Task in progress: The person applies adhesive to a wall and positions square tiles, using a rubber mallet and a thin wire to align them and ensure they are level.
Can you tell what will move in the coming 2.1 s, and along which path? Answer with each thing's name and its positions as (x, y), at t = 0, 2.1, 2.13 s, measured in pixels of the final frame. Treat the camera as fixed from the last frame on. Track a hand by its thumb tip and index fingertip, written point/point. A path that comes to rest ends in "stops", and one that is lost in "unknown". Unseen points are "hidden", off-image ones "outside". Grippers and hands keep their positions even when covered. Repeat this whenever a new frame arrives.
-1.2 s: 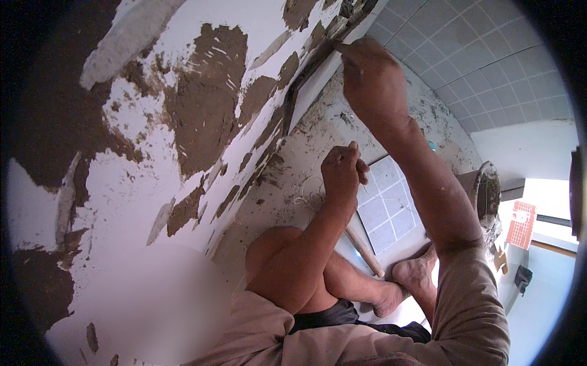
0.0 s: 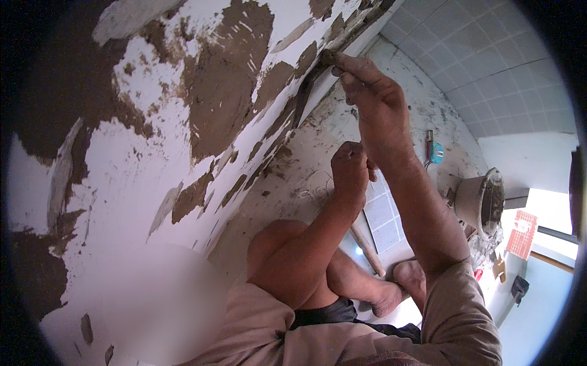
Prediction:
right hand: (342, 77)/(333, 60) (358, 69)/(345, 51) (355, 74)/(341, 56)

